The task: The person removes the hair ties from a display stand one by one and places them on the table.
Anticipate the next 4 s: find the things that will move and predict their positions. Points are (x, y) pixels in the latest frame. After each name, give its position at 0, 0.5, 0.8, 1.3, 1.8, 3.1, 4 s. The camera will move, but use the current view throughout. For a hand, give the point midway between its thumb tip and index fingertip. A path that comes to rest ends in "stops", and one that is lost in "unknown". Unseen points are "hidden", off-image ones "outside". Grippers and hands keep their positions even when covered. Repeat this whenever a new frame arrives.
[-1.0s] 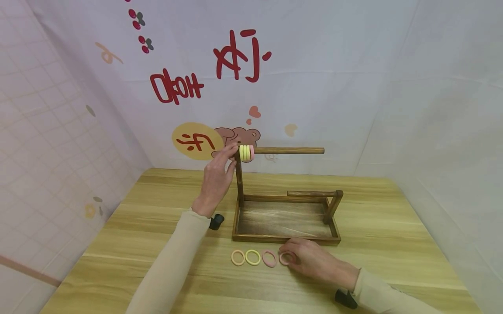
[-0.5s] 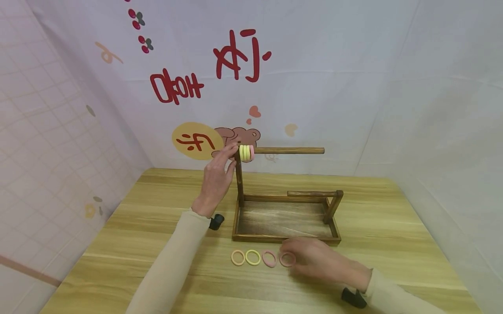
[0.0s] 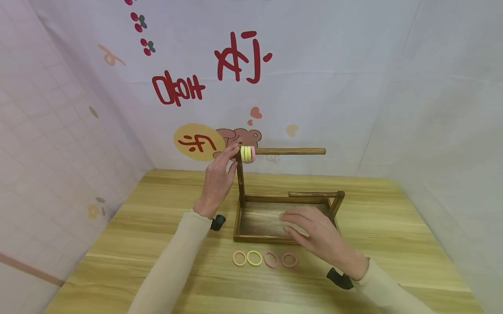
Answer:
right hand: (283, 225) (278, 193) (272, 177) (264, 164) (254, 156) stops

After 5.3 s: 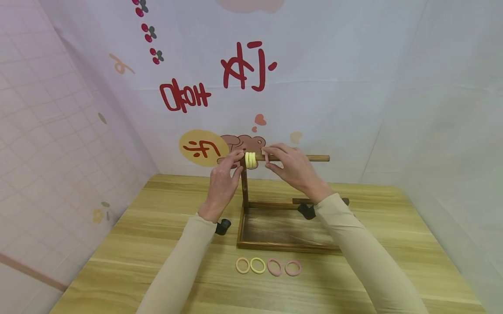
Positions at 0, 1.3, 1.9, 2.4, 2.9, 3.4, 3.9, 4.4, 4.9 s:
pink hair tie: (266, 159) (278, 159) (281, 159) (284, 159) (288, 160) (291, 160) (294, 160) (298, 160) (301, 160)
right hand: (265, 158) (276, 159) (279, 159) (282, 160) (286, 160) (290, 160) (293, 159) (296, 159) (300, 159)

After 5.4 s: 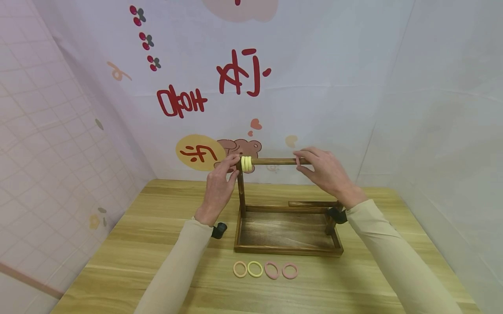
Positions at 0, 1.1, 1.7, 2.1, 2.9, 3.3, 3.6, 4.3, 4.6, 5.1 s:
pink hair tie: (298, 161) (305, 161) (307, 161) (310, 162) (315, 161) (318, 161) (320, 161) (332, 161) (337, 170) (330, 197)
right hand: (297, 162) (303, 161) (306, 161) (309, 161) (314, 161) (318, 161) (320, 160) (333, 162) (338, 172) (329, 199)

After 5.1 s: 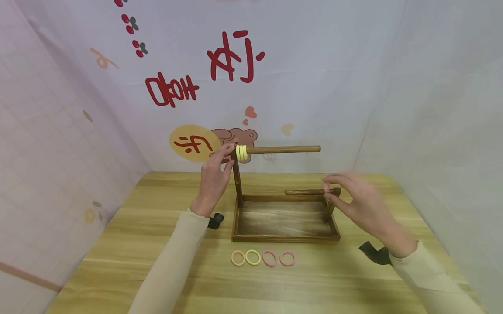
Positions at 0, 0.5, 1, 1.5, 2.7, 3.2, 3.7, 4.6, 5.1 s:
pink hair tie: (326, 188) (313, 227) (304, 246) (305, 255) (304, 260) stops
right hand: (325, 190) (309, 229) (303, 247) (303, 256) (290, 218) (267, 185) (253, 165) (243, 156) (243, 156)

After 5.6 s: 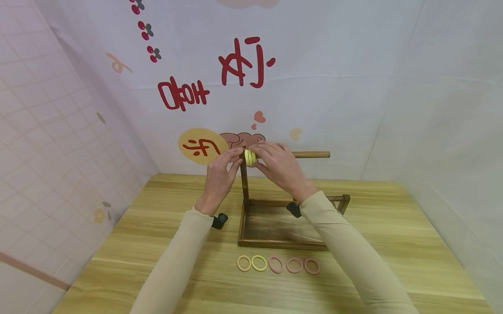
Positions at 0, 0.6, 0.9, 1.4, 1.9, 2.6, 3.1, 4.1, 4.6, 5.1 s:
yellow hair tie: (254, 157) (256, 157) (258, 157) (260, 157) (264, 156) (270, 156) (272, 156) (277, 156) (280, 156) (283, 156)
right hand: (252, 158) (255, 157) (256, 157) (259, 156) (263, 156) (268, 156) (271, 155) (276, 156) (280, 156) (282, 156)

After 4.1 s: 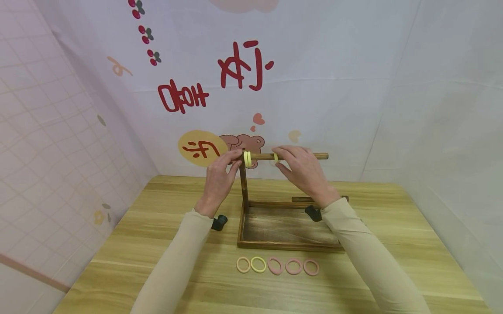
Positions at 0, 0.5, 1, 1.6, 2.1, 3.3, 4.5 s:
yellow hair tie: (276, 158) (279, 158) (282, 158) (284, 158) (288, 157) (297, 157) (306, 156)
right hand: (275, 158) (278, 158) (281, 157) (283, 157) (287, 157) (297, 157) (306, 156)

